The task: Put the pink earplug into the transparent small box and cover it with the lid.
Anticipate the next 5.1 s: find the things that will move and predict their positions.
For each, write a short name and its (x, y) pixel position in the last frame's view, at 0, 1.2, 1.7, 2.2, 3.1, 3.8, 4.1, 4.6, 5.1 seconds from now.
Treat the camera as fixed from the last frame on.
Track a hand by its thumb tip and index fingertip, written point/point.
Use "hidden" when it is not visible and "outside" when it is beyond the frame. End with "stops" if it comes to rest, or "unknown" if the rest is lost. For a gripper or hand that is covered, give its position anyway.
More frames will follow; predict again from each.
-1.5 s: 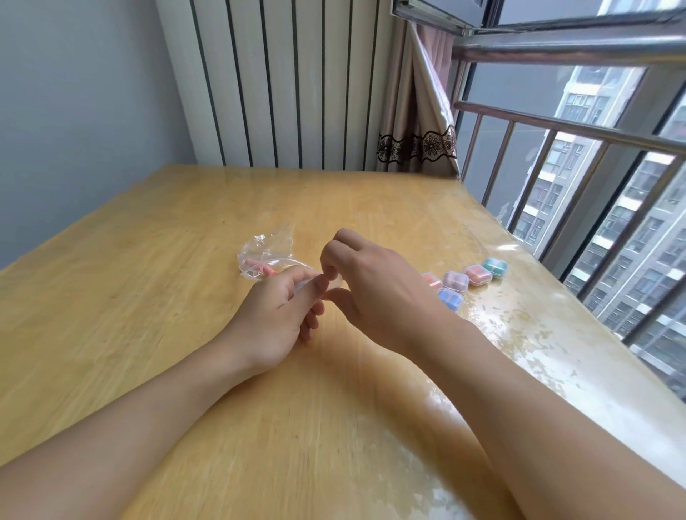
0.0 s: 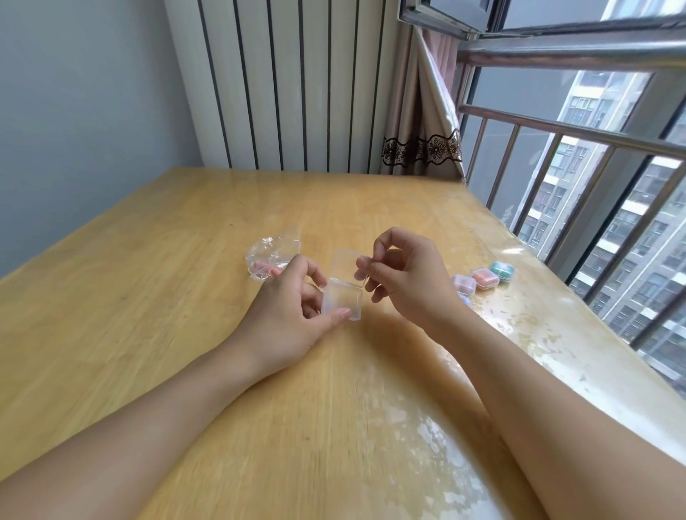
small transparent box with hinged lid: (343, 295) (366, 300) stops
clear plastic bag: (272, 255) (294, 258) (301, 275) (304, 280) (303, 290) (304, 283) (289, 264) (302, 260) (302, 260)
pair of pink earplugs: (267, 267) (292, 270) (297, 288) (297, 289) (300, 295) (307, 290) (317, 277) (376, 279) (367, 297)
left hand: (349, 310)/(324, 287) (287, 270)/(295, 286) (287, 284)/(295, 278) (295, 291)/(298, 289) (308, 282)/(309, 300) (304, 294)/(304, 294) (281, 277)/(277, 281) (371, 331)/(374, 299) (358, 327)/(362, 309)
right hand: (364, 264)/(380, 265) (313, 291)/(312, 302) (320, 291)/(320, 285) (315, 283)/(317, 283) (308, 307)/(315, 292) (308, 300)/(320, 290) (332, 281)/(343, 273) (380, 279)/(376, 272) (368, 292)/(349, 288)

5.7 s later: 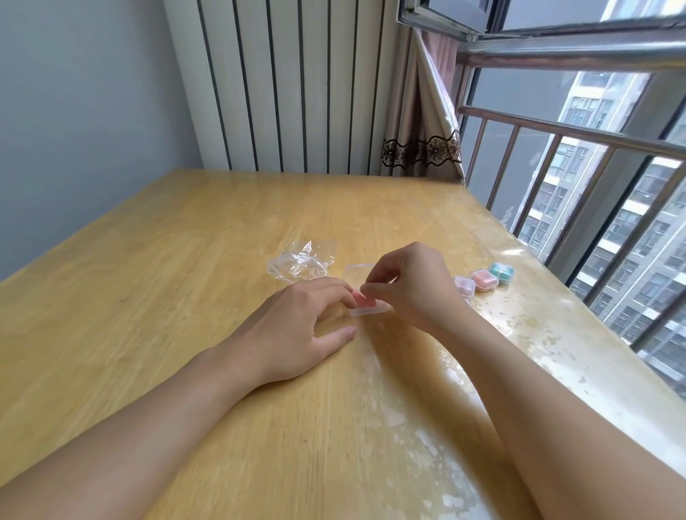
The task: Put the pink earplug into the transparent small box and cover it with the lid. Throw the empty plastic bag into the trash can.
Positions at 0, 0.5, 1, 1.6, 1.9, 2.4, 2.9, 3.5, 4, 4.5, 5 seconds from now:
small transparent box with hinged lid: (367, 301) (356, 302) (360, 297) (348, 311) (347, 315) (344, 311) (384, 274) (384, 274) (384, 274) (384, 274) hidden
clear plastic bag: (301, 262) (301, 262) (301, 262) (301, 262) (301, 262) (301, 262) (304, 264) (374, 243) outside outside outside
pair of pink earplugs: (363, 299) (359, 302) (354, 306) (354, 306) (354, 306) (343, 315) (384, 275) (384, 275) (384, 275) (384, 275) hidden
left hand: (356, 327)/(362, 306) (354, 328)/(359, 311) (352, 327)/(355, 310) (355, 325)/(343, 268) (354, 330)/(344, 307) (341, 316)/(350, 309) (290, 273)/(284, 259) (343, 272)/(334, 280) (576, 328)/(572, 356) outside outside
right hand: (369, 292)/(369, 294) (352, 294)/(363, 305) (395, 269)/(390, 250) (364, 302)/(350, 279) (353, 314)/(338, 302) (343, 318)/(342, 305) (357, 280)/(364, 251) (377, 247)/(384, 256) (661, 332)/(642, 346) outside outside

